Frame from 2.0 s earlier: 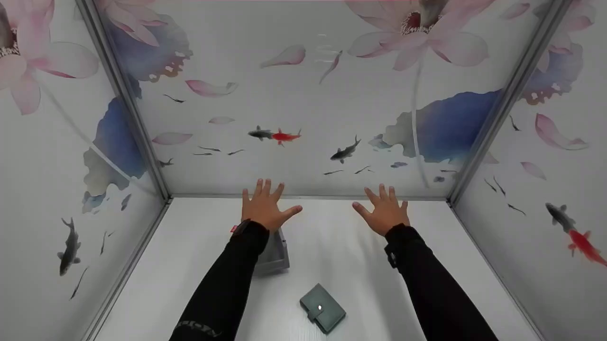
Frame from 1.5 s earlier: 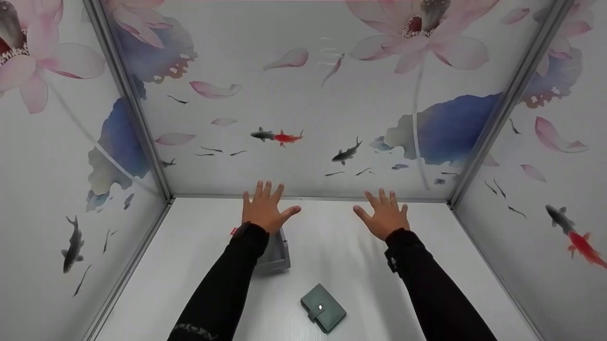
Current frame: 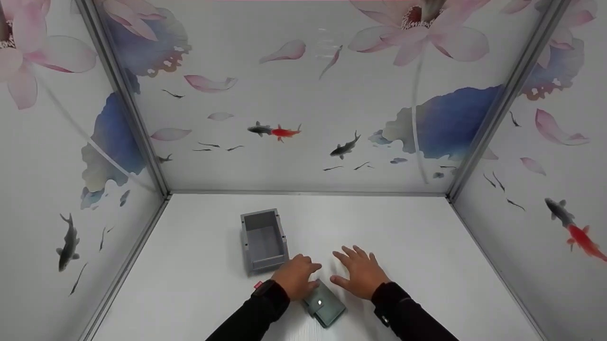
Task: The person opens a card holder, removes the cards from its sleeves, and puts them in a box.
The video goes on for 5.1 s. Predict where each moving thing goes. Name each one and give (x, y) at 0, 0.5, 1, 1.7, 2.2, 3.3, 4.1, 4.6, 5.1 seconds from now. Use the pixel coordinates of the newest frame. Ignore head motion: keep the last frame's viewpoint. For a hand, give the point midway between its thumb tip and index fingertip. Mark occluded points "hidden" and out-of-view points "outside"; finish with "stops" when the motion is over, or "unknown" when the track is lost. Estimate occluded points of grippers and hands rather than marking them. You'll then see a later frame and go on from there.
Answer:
green card holder: (324, 304) (326, 306) (325, 307) (327, 307) (327, 307) (316, 299) (317, 298) (327, 292) (329, 292)
left hand: (324, 277) (327, 294) (326, 304) (325, 307) (322, 306) (303, 309) (302, 310) (303, 308) (310, 302)
right hand: (337, 266) (331, 289) (328, 298) (329, 300) (329, 298) (322, 295) (327, 293) (350, 281) (353, 285)

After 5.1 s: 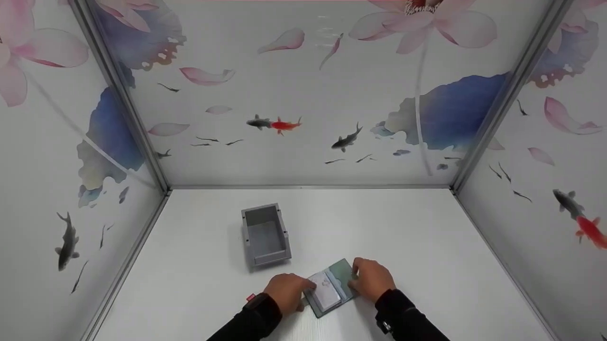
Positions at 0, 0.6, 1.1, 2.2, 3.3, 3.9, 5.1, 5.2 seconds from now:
white printed card: (324, 291) (324, 291) (327, 290) (334, 288) (333, 273) (321, 277) (266, 231) (267, 232)
left hand: (313, 297) (319, 291) (317, 294) (317, 295) (323, 265) (317, 262) (266, 223) (268, 224)
right hand: (356, 280) (349, 286) (340, 287) (351, 288) (345, 273) (332, 275) (340, 276) (341, 277)

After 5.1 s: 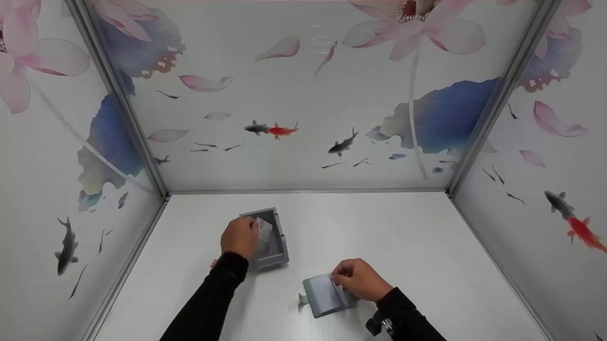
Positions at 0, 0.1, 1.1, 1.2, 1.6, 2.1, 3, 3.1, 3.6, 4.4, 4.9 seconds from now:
white printed card: (263, 234) (264, 235) (268, 240) (268, 240) (269, 246) (265, 248) stops
left hand: (263, 226) (265, 227) (264, 240) (263, 240) (263, 240) (276, 236) (317, 289) (317, 293) (319, 297) stops
right hand: (337, 279) (338, 279) (343, 284) (343, 284) (342, 286) (333, 291) (322, 297) (322, 297) (324, 290) (339, 279) (345, 283)

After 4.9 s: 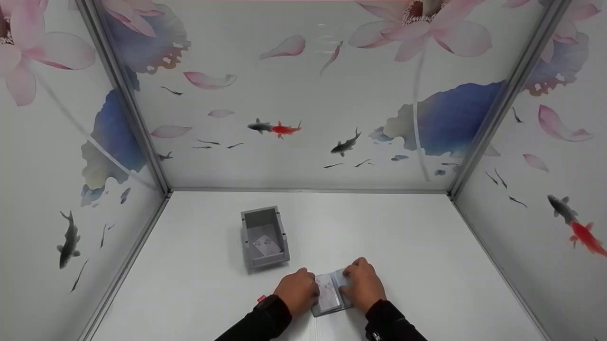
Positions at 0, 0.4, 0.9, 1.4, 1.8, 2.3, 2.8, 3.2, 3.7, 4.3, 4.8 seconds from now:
white printed card: (326, 293) (326, 293) (327, 292) (329, 291) (336, 284) (338, 276) (327, 278) (323, 281) (319, 282) (278, 241) (268, 236)
left hand: (322, 297) (321, 296) (319, 296) (318, 296) (320, 297) (322, 291) (322, 265) (320, 268) (315, 269) (277, 236) (270, 231)
right hand: (345, 283) (339, 286) (337, 290) (341, 289) (347, 280) (349, 273) (338, 274) (334, 276) (333, 279) (337, 280) (338, 281)

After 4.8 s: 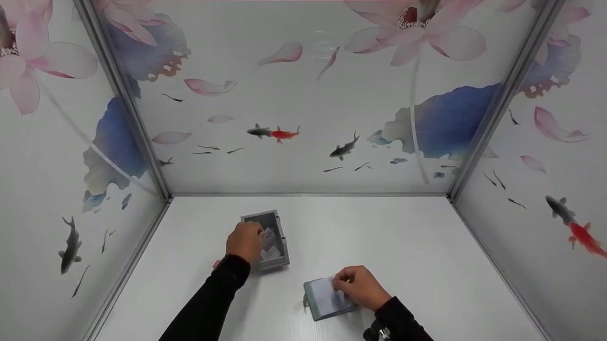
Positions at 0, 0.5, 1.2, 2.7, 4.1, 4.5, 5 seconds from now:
left hand: (269, 235) (270, 239) (264, 245) (322, 296) (319, 299) stops
right hand: (338, 285) (342, 286) (343, 288) (325, 299) (332, 285) (344, 283) (351, 286)

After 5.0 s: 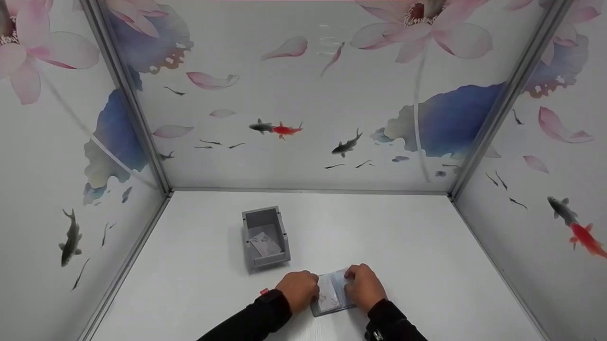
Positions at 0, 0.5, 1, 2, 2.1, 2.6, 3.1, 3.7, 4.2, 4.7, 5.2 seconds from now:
white printed card: (327, 294) (327, 294) (326, 293) (328, 293) (329, 293) (338, 288) (334, 280) (325, 285) (318, 273) (277, 238) (269, 239)
left hand: (318, 296) (318, 296) (317, 296) (316, 297) (317, 297) (318, 297) (323, 276) (321, 271) (312, 263) (274, 231) (268, 232)
right hand: (351, 283) (344, 285) (337, 288) (339, 292) (340, 291) (350, 284) (347, 276) (336, 280) stops

